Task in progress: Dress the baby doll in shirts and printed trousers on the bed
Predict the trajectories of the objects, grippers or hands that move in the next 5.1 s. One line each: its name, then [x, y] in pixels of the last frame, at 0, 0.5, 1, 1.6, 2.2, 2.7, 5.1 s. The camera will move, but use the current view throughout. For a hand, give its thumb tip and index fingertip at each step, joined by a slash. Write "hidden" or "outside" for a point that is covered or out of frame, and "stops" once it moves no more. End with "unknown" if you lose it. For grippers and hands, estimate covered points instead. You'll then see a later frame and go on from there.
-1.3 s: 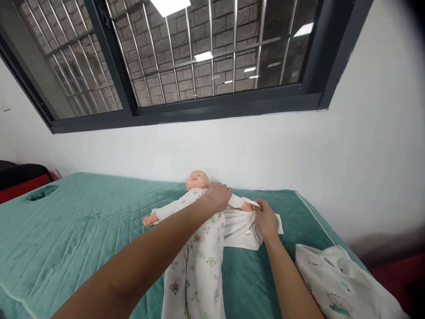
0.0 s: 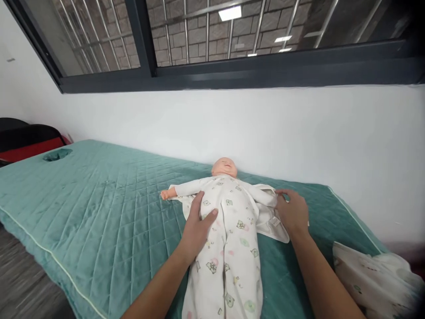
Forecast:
baby trousers with green and pink print: [226, 248] [228, 237] [227, 233] [226, 247] [225, 265] [224, 272] [220, 290]
left hand: [214, 209]/[203, 192] [226, 175]/[226, 172] [231, 191]/[230, 186] [222, 194]/[221, 197] [211, 231]/[207, 220] [208, 228]/[210, 222] outside/[210, 286]
right hand: [279, 194]/[275, 192] [250, 191]/[249, 181] [237, 200]/[241, 181] [238, 203]/[240, 205] [247, 215]/[244, 214] [242, 248]/[244, 244] outside

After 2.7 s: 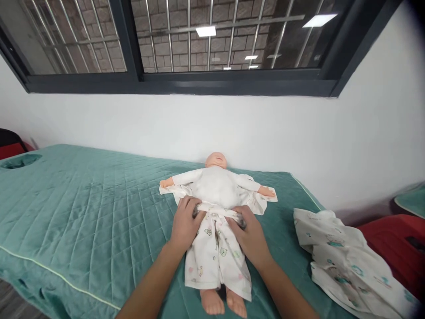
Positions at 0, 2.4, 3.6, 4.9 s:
baby trousers with green and pink print: [217, 244] [215, 255] outside [106, 211]
left hand: [202, 209]/[203, 204] [205, 293]/[208, 248] unknown
right hand: [230, 218]/[231, 216] [227, 299]/[230, 283] unknown

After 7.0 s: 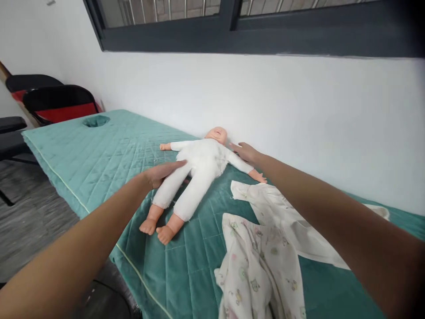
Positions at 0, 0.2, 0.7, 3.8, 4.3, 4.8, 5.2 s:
white baby shirt with faint print: [296, 226] [296, 226] [316, 239] hidden hidden hidden hidden
baby trousers with green and pink print: [259, 270] [259, 270] outside hidden hidden hidden hidden
white baby shirt with teal print: hidden hidden hidden hidden outside outside [375, 282]
baby trousers with teal print: outside outside outside outside outside outside [368, 281]
left hand: [187, 164]/[187, 171] [181, 166]/[176, 161] outside unknown
right hand: [229, 143]/[234, 147] [269, 167]/[275, 179] [335, 221]/[328, 222] unknown

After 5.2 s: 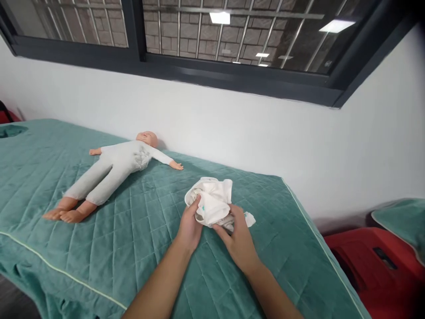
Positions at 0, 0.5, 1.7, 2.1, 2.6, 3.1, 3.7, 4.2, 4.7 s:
white baby shirt with teal print: [212, 202] [232, 220] [205, 228] [205, 240] [205, 237] [225, 240] [195, 302] outside outside
baby trousers with teal print: [216, 206] [273, 209] [284, 227] [294, 245] [300, 251] [291, 247] [316, 254] [314, 256] [318, 259]
left hand: [200, 195]/[207, 189] [203, 196]/[213, 193] [158, 218]/[163, 205] [162, 232]/[153, 214] [223, 228]/[230, 237] [231, 167]/[219, 172] [230, 183]/[214, 199] [199, 190]/[190, 205] unknown
right hand: [216, 224]/[223, 205] [285, 210]/[288, 201] [306, 231]/[303, 216] [298, 238]/[295, 228] [309, 237]/[308, 223] [292, 246]/[290, 221] [320, 230]/[330, 222] [317, 240]/[313, 233] [256, 243]/[244, 192]

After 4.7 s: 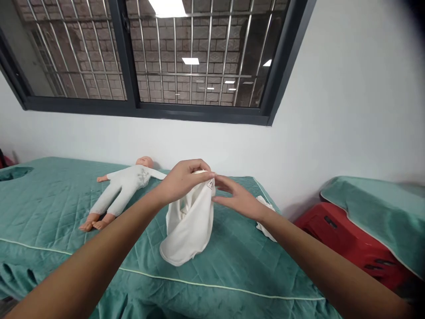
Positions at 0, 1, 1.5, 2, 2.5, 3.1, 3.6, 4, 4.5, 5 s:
white baby shirt with teal print: [189, 222] [205, 226] [201, 237] [199, 233] [198, 229] [198, 207] stops
left hand: [216, 172]/[212, 178] [162, 192]/[167, 188] [187, 219]/[192, 215] [187, 210]/[189, 204] [187, 204]/[182, 194] [191, 190]/[185, 185] [191, 190]/[185, 183] [190, 191]/[185, 186] [192, 192]/[191, 189] [194, 193]/[192, 188]
right hand: [214, 198]/[208, 179] [241, 191]/[236, 188] [206, 218]/[205, 212] [207, 211]/[211, 201] [207, 208]/[210, 201] [205, 192]/[212, 186] [205, 192]/[212, 184] [208, 191]/[206, 187] [203, 193]/[204, 187] [196, 195]/[199, 189]

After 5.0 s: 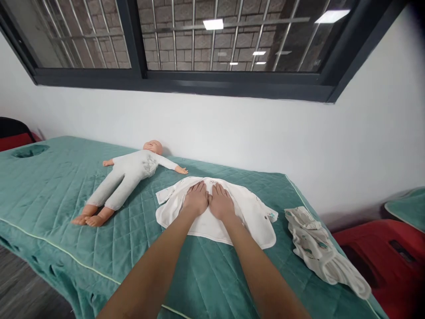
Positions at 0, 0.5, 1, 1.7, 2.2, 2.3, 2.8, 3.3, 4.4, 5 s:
white baby shirt with teal print: [211, 211] [211, 210] [211, 210] [216, 213] [216, 212] [217, 213] [224, 212] [228, 213] [214, 212] [218, 212]
left hand: [207, 191]/[206, 184] [206, 199]/[202, 191] [202, 220]/[201, 209] [163, 193]/[167, 187] [154, 179]/[158, 174] [158, 180]/[162, 177] [182, 213]/[179, 217] [200, 234]/[200, 219] [177, 214]/[180, 213] [178, 213]/[178, 212]
right hand: [210, 194]/[213, 185] [210, 195]/[220, 187] [206, 218]/[213, 204] [188, 172]/[191, 169] [188, 176]/[192, 183] [190, 180]/[193, 184] [201, 185]/[200, 179] [211, 188]/[209, 182] [207, 196]/[203, 187] [264, 196]/[267, 201]

